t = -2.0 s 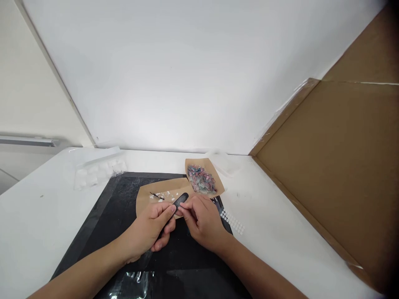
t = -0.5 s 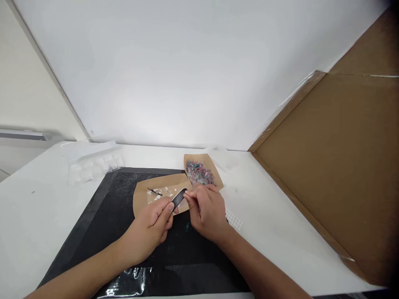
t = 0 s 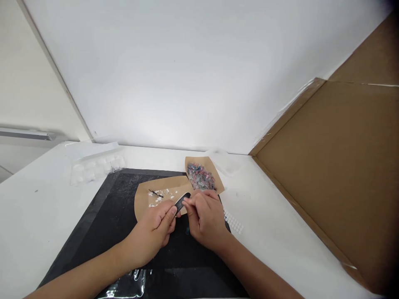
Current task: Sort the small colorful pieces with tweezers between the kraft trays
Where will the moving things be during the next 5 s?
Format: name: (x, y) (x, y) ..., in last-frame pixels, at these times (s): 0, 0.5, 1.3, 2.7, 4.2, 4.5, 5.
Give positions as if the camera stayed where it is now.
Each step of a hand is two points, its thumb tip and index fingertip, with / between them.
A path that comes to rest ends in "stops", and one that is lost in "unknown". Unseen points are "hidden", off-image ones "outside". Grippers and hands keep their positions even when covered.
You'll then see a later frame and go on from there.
black curved nail file: (180, 203) (180, 202) (179, 201) (179, 203) (180, 201) (181, 203) (145, 221)
teal artificial nail tip: (184, 203) (183, 203) (185, 198) (186, 197) (188, 198) (187, 199) (254, 179)
left hand: (178, 205)/(178, 221) (178, 205)/(178, 221) (177, 205)/(172, 223) (176, 206)/(171, 224) (178, 206)/(176, 222) (179, 208)/(179, 220) (143, 200)/(155, 204)
right hand: (188, 201)/(189, 209) (187, 201)/(189, 210) (186, 202)/(188, 210) (187, 199)/(190, 207) (189, 200)/(190, 208) (189, 200)/(190, 206) (259, 178)/(259, 180)

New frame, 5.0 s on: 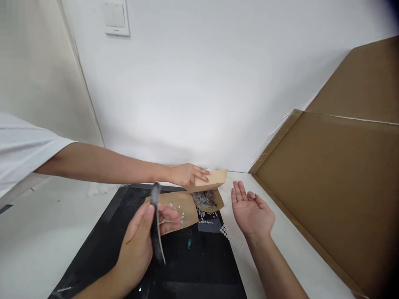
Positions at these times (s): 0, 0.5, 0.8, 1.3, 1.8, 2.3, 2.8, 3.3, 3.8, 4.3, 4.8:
black curved nail file: (155, 225) (118, 230) (119, 232) (117, 228) (153, 201) (182, 210) (184, 213) (182, 212) (182, 213) stops
teal artificial nail tip: (252, 195) (268, 200) (260, 200) (257, 199) (225, 206) (186, 215) (188, 214) (189, 211) (187, 216) stops
left hand: (155, 207)/(164, 212) (113, 216)/(118, 213) (114, 219)/(118, 216) (110, 215)/(115, 213) (160, 182)/(162, 185) (185, 213)/(185, 222) (186, 215)/(186, 227) (182, 216)/(184, 228) (182, 215)/(183, 228) (182, 217)/(183, 230) (182, 219)/(184, 231)
right hand: (257, 194)/(256, 197) (266, 197)/(253, 186) (258, 196)/(241, 186) (256, 195)/(240, 186) (234, 188)/(229, 188) (188, 214)/(189, 218) (190, 214)/(192, 221) stops

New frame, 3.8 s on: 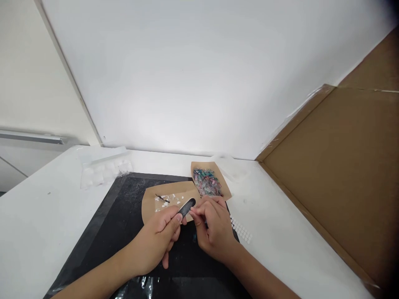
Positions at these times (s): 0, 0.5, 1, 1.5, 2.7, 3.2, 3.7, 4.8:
black curved nail file: (186, 208) (186, 209) (187, 211) (186, 211) (179, 200) (178, 198) (180, 200) (176, 194)
teal artificial nail tip: (191, 212) (188, 215) (189, 214) (187, 214) (205, 208) (200, 232) (204, 241) (204, 241)
left hand: (187, 211)/(187, 224) (186, 213)/(187, 225) (186, 215)/(188, 226) (186, 216)/(185, 230) (177, 209)/(180, 212) (178, 206)/(180, 211) (179, 208)/(181, 213) (175, 203)/(177, 207)
right hand: (196, 208)/(199, 216) (195, 209)/(197, 218) (196, 209)/(199, 219) (194, 211)/(197, 220) (207, 205)/(208, 204) (201, 229)/(198, 227) (224, 194)/(212, 187) (217, 189)/(212, 185)

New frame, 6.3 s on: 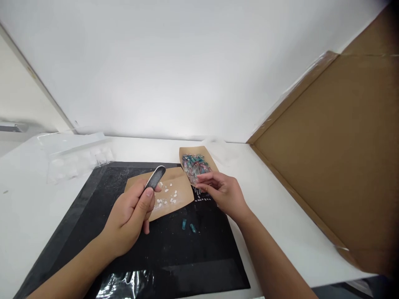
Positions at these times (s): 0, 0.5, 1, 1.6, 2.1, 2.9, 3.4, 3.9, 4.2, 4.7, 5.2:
black curved nail file: (154, 179) (156, 183) (162, 190) (169, 195) (173, 201) (170, 197) (171, 198) (170, 196) (171, 195) (169, 197) (168, 198)
pink artificial nail tip: (198, 184) (186, 197) (190, 200) (182, 201) (181, 201) (180, 197) (177, 202) (178, 194) (178, 193) (172, 200) (172, 200)
left hand: (152, 191)/(160, 188) (153, 192)/(161, 190) (161, 201)/(164, 210) (164, 206)/(168, 215) (171, 210)/(172, 224) (168, 208)/(171, 219) (168, 209)/(170, 221) (167, 205)/(166, 219) (167, 205)/(163, 221) (167, 205)/(160, 223) (166, 205)/(159, 225)
right hand: (198, 186)/(198, 178) (191, 195)/(189, 189) (190, 198)/(196, 199) (185, 198)/(187, 204) (183, 201)/(183, 204) (185, 197)/(181, 196) (181, 199)/(183, 208) (179, 196)/(184, 208) stops

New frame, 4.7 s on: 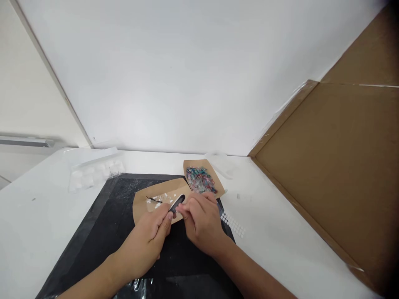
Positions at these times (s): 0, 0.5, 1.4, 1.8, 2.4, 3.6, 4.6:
pink artificial nail tip: (179, 208) (179, 208) (185, 201) (183, 202) (184, 199) (181, 203) (180, 205)
left hand: (174, 212)/(168, 229) (174, 212)/(167, 230) (178, 217)/(177, 231) unknown

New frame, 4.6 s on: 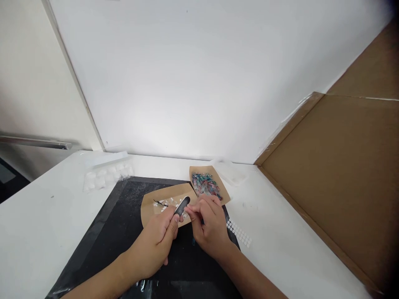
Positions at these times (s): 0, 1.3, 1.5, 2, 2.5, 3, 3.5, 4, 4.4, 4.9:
black curved nail file: (181, 208) (184, 211) (183, 209) (183, 209) (183, 210) (180, 208) (174, 202) (172, 199) stops
pink artificial nail tip: (186, 209) (196, 202) (193, 205) (187, 209) (193, 203) (203, 194) (221, 187) (220, 186) (217, 187) hidden
left hand: (180, 214)/(181, 224) (184, 219)/(186, 229) (182, 216)/(183, 227) (183, 217)/(180, 232) (182, 217)/(183, 227) (181, 214)/(180, 225) (175, 208)/(174, 219) (173, 205)/(171, 217) (174, 206)/(176, 212) (173, 206)/(174, 213)
right hand: (191, 205)/(195, 216) (198, 200)/(198, 206) (195, 205)/(196, 211) (191, 206)/(193, 215) (196, 202)/(199, 211) (204, 194)/(204, 199) (220, 184)/(220, 184) (220, 185)/(220, 183) (218, 185)/(214, 182) (218, 190)/(216, 192)

